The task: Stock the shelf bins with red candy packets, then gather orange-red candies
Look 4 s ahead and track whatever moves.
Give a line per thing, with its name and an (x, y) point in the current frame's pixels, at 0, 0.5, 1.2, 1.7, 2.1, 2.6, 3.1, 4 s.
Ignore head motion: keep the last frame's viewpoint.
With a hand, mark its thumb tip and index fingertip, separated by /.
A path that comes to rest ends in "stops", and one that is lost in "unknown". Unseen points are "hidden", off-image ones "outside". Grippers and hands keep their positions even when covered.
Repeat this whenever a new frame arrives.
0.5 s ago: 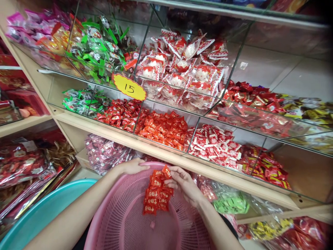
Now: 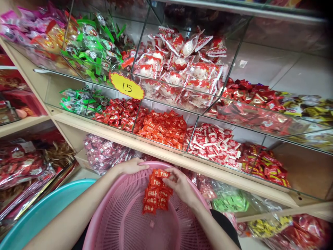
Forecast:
orange-red candy packet: (163, 174) (160, 181) (160, 181) (158, 180) (157, 180) (155, 180) stops
right hand: (164, 179)/(165, 173) (161, 185)/(160, 179) (161, 185)/(160, 181) (160, 185)/(160, 179) (158, 183)/(158, 180) (157, 184)/(156, 180) (156, 182)/(154, 178) (154, 182)/(151, 181)

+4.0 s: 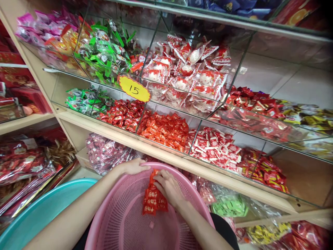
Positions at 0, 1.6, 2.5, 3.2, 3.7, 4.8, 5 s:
orange-red candy packet: hidden hidden hidden (163, 135) (167, 173) (170, 185) (169, 184)
right hand: (155, 183)/(153, 182) (157, 184)/(155, 178) (163, 142)/(161, 138) (164, 138)/(164, 136) (170, 177)/(168, 172) (172, 189)/(171, 184) (171, 188)/(170, 178)

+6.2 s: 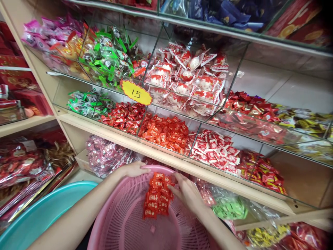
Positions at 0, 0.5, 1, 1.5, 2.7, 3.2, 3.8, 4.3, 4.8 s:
pink plastic colander basket: (152, 220) (153, 219) (153, 221) (153, 224) (153, 229) (153, 221) (153, 220) (153, 224) (153, 228)
orange-red candy packet: hidden hidden hidden (177, 144) (163, 217) stops
right hand: (172, 186)/(172, 177) (175, 144)/(177, 140) (173, 149)/(173, 143) (176, 151)/(172, 142) (171, 226)/(166, 214) (166, 192)/(170, 191) (175, 144)/(175, 143) (177, 145)/(176, 141) (173, 207)/(171, 207)

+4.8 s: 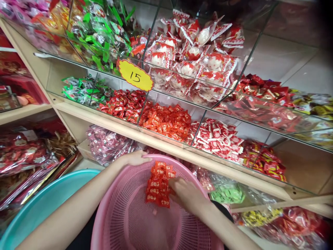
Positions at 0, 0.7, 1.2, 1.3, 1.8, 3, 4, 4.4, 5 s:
pink plastic colander basket: (155, 211) (155, 211) (155, 208) (154, 207) (155, 202) (155, 209) (155, 210) (155, 210) (155, 204)
orange-red candy packet: (170, 187) (163, 196) (163, 197) stops
orange-red candy packet: hidden hidden hidden hidden (171, 130) (171, 187) (166, 192) stops
right hand: (174, 192)/(172, 192) (166, 200)/(165, 197) (166, 202)/(165, 196) (167, 199)/(167, 194) (172, 129)/(173, 128) (174, 190)/(176, 194) (167, 210)/(169, 201) (165, 199)/(165, 198) (158, 195)/(166, 189)

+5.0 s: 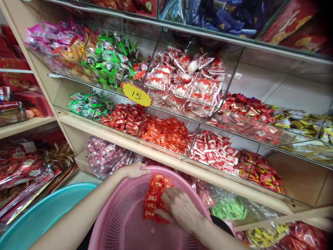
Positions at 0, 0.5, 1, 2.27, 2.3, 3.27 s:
orange-red candy packet: hidden hidden (164, 133) (167, 200) stops
right hand: (156, 210)/(165, 202) (163, 135)/(163, 135) (164, 136)/(164, 135) (171, 200)/(174, 202) (170, 201)/(174, 202) (172, 181)/(176, 191)

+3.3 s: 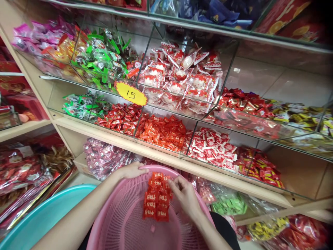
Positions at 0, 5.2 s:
pink plastic colander basket: (151, 220) (160, 190)
left hand: (150, 171)/(141, 174) (162, 159)/(168, 163)
right hand: (170, 180)/(175, 190) (173, 145)/(170, 143)

